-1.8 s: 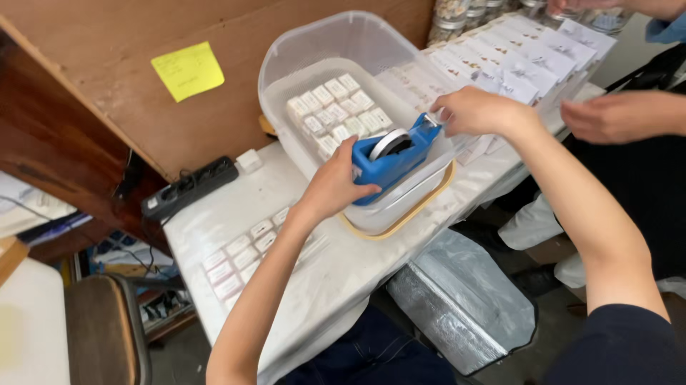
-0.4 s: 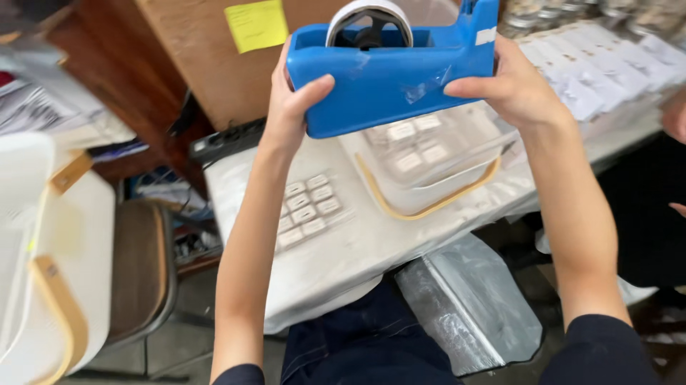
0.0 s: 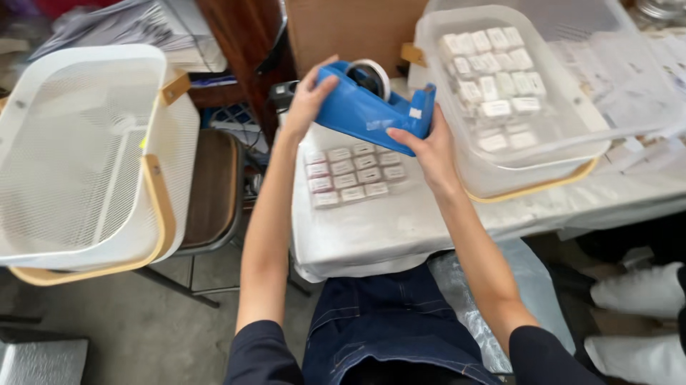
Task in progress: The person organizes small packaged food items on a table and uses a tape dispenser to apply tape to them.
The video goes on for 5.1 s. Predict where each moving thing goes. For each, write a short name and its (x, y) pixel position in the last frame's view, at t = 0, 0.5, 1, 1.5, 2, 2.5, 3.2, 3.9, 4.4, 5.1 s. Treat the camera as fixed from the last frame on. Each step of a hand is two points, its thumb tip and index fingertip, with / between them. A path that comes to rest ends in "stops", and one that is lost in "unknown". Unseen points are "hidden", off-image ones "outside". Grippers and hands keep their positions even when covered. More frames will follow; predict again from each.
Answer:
blue tape dispenser: (373, 110) (385, 121) (383, 122) (392, 127) (401, 121) (400, 127) stops
clear plastic pack of nougat pieces: (355, 174) (354, 180) (353, 220) (355, 222) (355, 222) (357, 221) (338, 196) stops
left hand: (336, 77)/(337, 58) (370, 162)/(360, 155) (366, 200)/(357, 192) (392, 145)/(376, 136) (395, 135)/(384, 126) (392, 245)/(375, 198) (377, 212)/(356, 173) (392, 181)/(375, 157) stops
right hand: (389, 129)/(410, 105) (386, 136)/(414, 117) (384, 143)/(413, 125) (392, 156)/(421, 141) (392, 153)/(424, 137) (416, 188)/(430, 169) (397, 187)/(403, 166) (400, 160)/(390, 152) (405, 161)/(387, 152) (401, 162)/(393, 151)

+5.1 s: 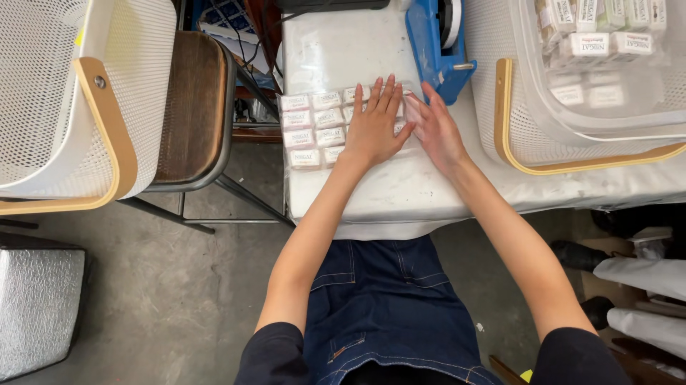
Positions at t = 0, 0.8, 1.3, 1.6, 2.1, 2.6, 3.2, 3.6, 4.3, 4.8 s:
left hand: (417, 124)/(400, 88) (407, 104)/(404, 99) (404, 89)/(405, 89) (404, 90)/(405, 88) (406, 100)/(404, 89) (406, 101)/(403, 91) (405, 97)/(403, 83) (401, 95)/(403, 78) (419, 154)/(411, 139) (419, 160)/(410, 150)
right hand: (433, 98)/(424, 82) (414, 127)/(406, 121) (427, 117)/(411, 100) (425, 129)/(405, 116) (423, 152)/(410, 142) (410, 155)/(408, 153) (418, 159)/(413, 157) stops

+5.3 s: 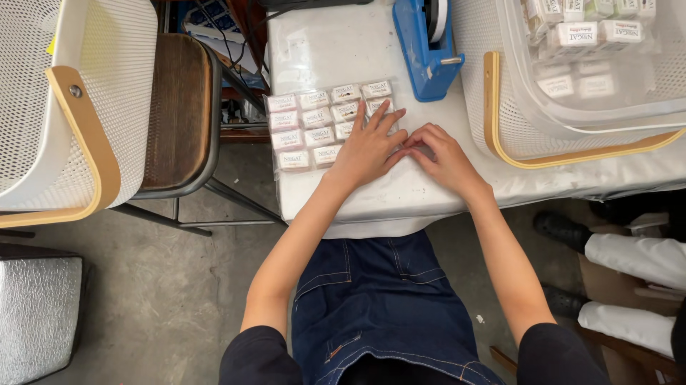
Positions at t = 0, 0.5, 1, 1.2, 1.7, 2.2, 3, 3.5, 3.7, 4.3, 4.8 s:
left hand: (410, 152)/(400, 143) (407, 146)/(398, 143) (403, 143)/(396, 140) (408, 147)/(406, 128) (391, 121)/(392, 98) (391, 113)/(385, 80) (392, 111)/(389, 80) (393, 111)/(387, 78) (393, 111)/(389, 77) (393, 111)/(395, 90) (393, 102)/(393, 89)
right hand: (408, 152)/(409, 147) (409, 152)/(409, 151) (408, 142)/(406, 142) (409, 155)/(409, 149) (415, 115)/(402, 94) (397, 106)/(392, 72) (419, 85)/(415, 65) (406, 86)/(402, 66) (406, 88)/(400, 70) (417, 85)/(406, 73) (416, 120)/(408, 106)

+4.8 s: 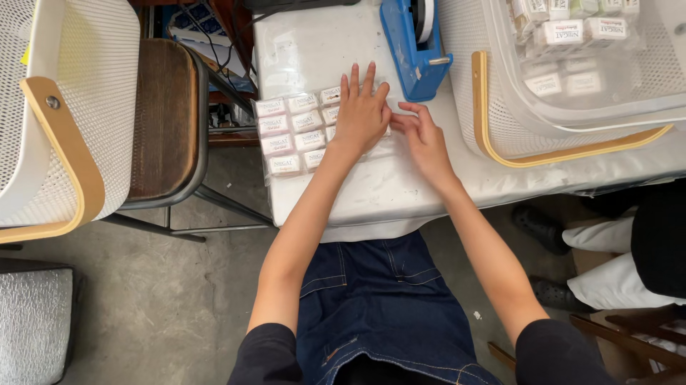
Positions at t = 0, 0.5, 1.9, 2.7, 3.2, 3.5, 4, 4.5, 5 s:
left hand: (384, 104)/(384, 91) (384, 108)/(382, 91) (387, 99)/(380, 87) (373, 83)/(380, 86) (376, 77)/(385, 80) (375, 76)/(384, 78) (373, 72)/(382, 76) (373, 77)/(386, 80) (379, 66)/(382, 76)
right hand: (407, 123)/(400, 109) (406, 135)/(394, 127) (405, 153)/(405, 146) (402, 151)/(394, 148) (406, 152)/(395, 148) (405, 153)/(396, 148) (403, 154)/(392, 148) (402, 152)/(402, 153) (396, 149)/(390, 108)

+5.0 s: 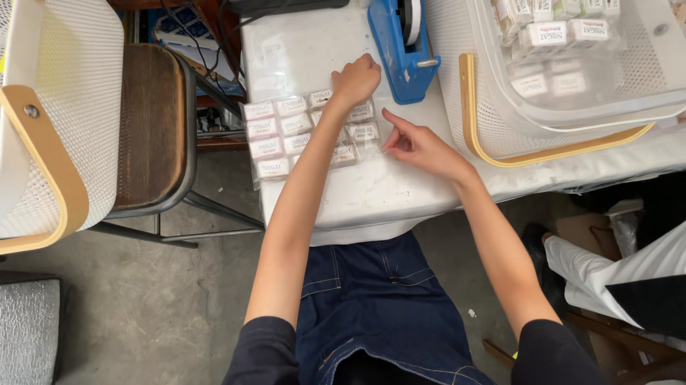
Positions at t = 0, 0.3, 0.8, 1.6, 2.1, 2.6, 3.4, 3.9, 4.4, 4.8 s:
left hand: (371, 67)/(374, 78) (371, 65)/(374, 75) (360, 65)/(374, 62) (372, 135)/(376, 126) (374, 129)/(373, 123) (380, 120)/(378, 122) (376, 117)/(376, 113) stops
right hand: (389, 151)/(382, 109) (390, 153)/(373, 111) (392, 154)/(374, 113) (389, 160)/(378, 122) (390, 165)/(391, 146) (391, 165)/(387, 155) (383, 157)/(382, 142) (393, 159)/(384, 156) (389, 147)/(387, 148) (389, 144)/(389, 144)

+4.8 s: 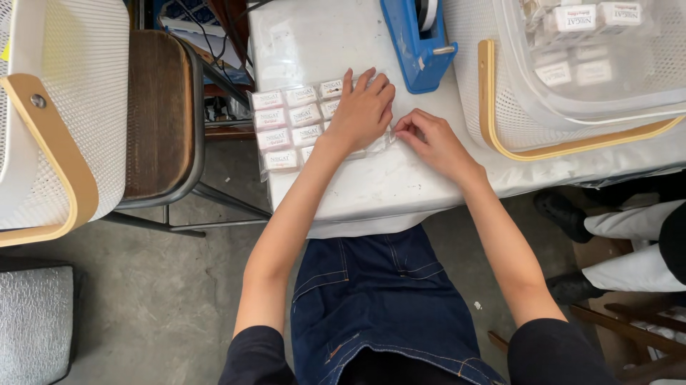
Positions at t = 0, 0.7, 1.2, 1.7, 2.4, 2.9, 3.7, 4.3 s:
left hand: (387, 105)/(386, 100) (381, 80)/(383, 66) (379, 75)/(389, 79) (386, 68)/(380, 83) (387, 76)/(381, 82) (387, 75)/(384, 75) (387, 103)/(386, 95) (388, 99)/(385, 99)
right hand: (399, 135)/(399, 135) (395, 132)/(400, 129) (396, 131)/(401, 128) (395, 132)/(405, 120) (396, 132)/(391, 132) (402, 128)/(402, 122) (394, 154)/(399, 133) (403, 151)/(399, 125)

